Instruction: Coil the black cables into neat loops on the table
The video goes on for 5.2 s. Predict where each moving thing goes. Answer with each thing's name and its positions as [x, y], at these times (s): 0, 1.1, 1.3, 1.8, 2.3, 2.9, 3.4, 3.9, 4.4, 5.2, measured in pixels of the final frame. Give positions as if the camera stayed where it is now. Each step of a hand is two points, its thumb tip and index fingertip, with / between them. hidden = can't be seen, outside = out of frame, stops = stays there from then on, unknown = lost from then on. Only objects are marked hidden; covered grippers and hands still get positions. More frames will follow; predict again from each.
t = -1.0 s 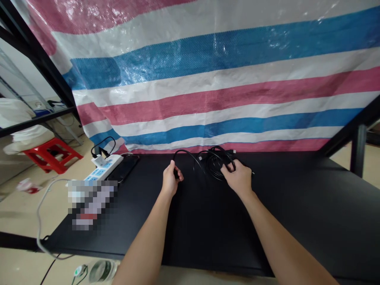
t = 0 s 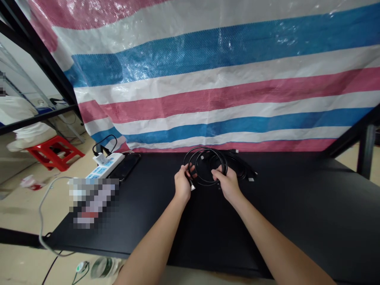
black cable: [205, 166] [193, 171] [189, 174] [188, 167] [186, 167] [179, 164] stops
right hand: [209, 168]/[220, 175] [197, 175]/[202, 165] [193, 183]/[197, 166] [192, 186]/[195, 170] [224, 164]/[226, 159] [238, 166]/[239, 162] [239, 165]/[241, 161] [241, 165]/[242, 164] [250, 157]/[251, 158] unknown

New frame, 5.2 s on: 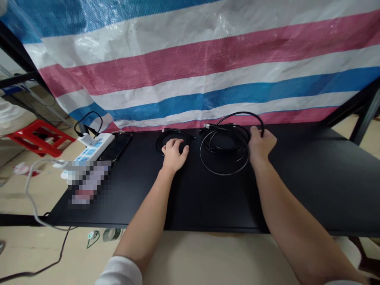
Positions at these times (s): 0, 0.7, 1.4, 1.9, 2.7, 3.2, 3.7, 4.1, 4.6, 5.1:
black cable: hidden [217, 145] [218, 146] [220, 144] [215, 131] [209, 134] [205, 126] [202, 121] [206, 114] [200, 117]
left hand: [185, 147]/[184, 142] [191, 152]/[190, 143] [192, 154]/[193, 149] [193, 155]/[194, 152] [188, 140]/[187, 142] [198, 144]/[197, 142] [169, 133]/[173, 135] [142, 135]/[144, 138] [130, 136]/[132, 139] [146, 135]/[147, 140]

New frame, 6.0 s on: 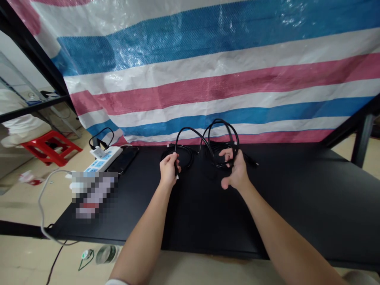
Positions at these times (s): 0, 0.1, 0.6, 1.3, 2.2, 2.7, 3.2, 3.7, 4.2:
black cable: [209, 142] [207, 142] [211, 152] [220, 155] [217, 151] [201, 157] [202, 166] [202, 160] [200, 163]
left hand: [178, 150]/[178, 157] [177, 149]/[176, 157] [181, 152]/[184, 157] [196, 185]/[202, 179] [200, 162]/[196, 165] [185, 150]/[179, 163] [200, 169]/[198, 161] [186, 155]/[185, 163] [187, 154]/[187, 160]
right hand: [217, 185]/[225, 158] [205, 186]/[217, 159] [237, 145]/[230, 159] [247, 141]/[242, 157] [226, 164]/[221, 163] [202, 166]/[212, 174] [211, 168]/[215, 179] [216, 169]/[218, 169] [208, 164]/[215, 169]

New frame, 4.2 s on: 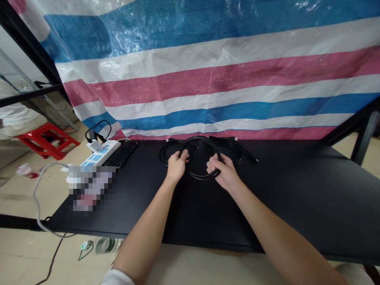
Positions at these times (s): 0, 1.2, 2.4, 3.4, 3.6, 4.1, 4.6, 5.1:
black cable: [199, 158] [171, 153] [181, 152] stops
black cable: [229, 150] [229, 150] [225, 151] [219, 147] [206, 142] [206, 144] [201, 142] [202, 141]
left hand: [187, 149]/[186, 155] [168, 156]/[167, 151] [175, 153]/[178, 153] [185, 146]/[184, 156] [164, 141]/[166, 157] [152, 143]/[157, 158] [142, 147]/[149, 158] [142, 146]/[148, 157]
right hand: [208, 159]/[215, 164] [187, 149]/[188, 151] [239, 148]/[239, 152] [255, 136]/[245, 144] [254, 144]/[254, 143] [249, 148]/[251, 146] [262, 137]/[262, 144] [246, 141]/[252, 143]

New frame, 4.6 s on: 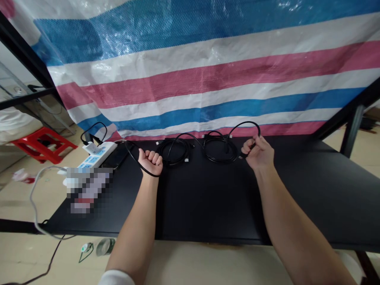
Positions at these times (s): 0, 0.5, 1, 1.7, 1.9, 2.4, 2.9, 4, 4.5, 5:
black cable: [195, 141] [196, 139] [197, 137] [198, 142] [190, 144] [204, 159] [202, 156] [191, 156] [188, 159] [170, 147]
left hand: [138, 148]/[145, 158] [137, 146]/[144, 157] [152, 144]/[157, 156] [166, 142]/[167, 157] [167, 143]/[169, 156] [175, 145]/[175, 147] [174, 144]/[173, 153] [185, 153]/[174, 158] [179, 148]/[172, 158] [163, 150]/[155, 144]
right hand: [253, 133]/[254, 141] [238, 138]/[245, 140] [208, 151]/[223, 143] [201, 156]/[214, 153] [187, 162]/[201, 164] [210, 151]/[224, 155] [210, 147]/[220, 154] [200, 156]/[202, 154] [196, 155]/[200, 164] [180, 144]/[183, 147]

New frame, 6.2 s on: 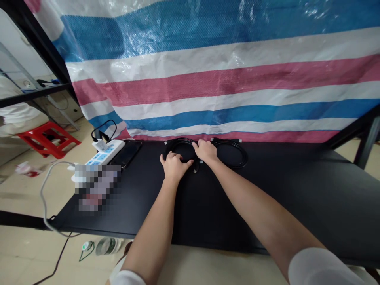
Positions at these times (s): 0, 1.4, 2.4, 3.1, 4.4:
black cable: [230, 154] [227, 153] [236, 152] hidden [223, 141]
left hand: [191, 161]/[186, 163] [192, 164]/[198, 159] [192, 154]/[187, 146] unknown
right hand: [193, 144]/[196, 146] [242, 156]/[243, 156] [254, 141]/[251, 143] [285, 143]/[267, 141] [269, 147]/[275, 149]

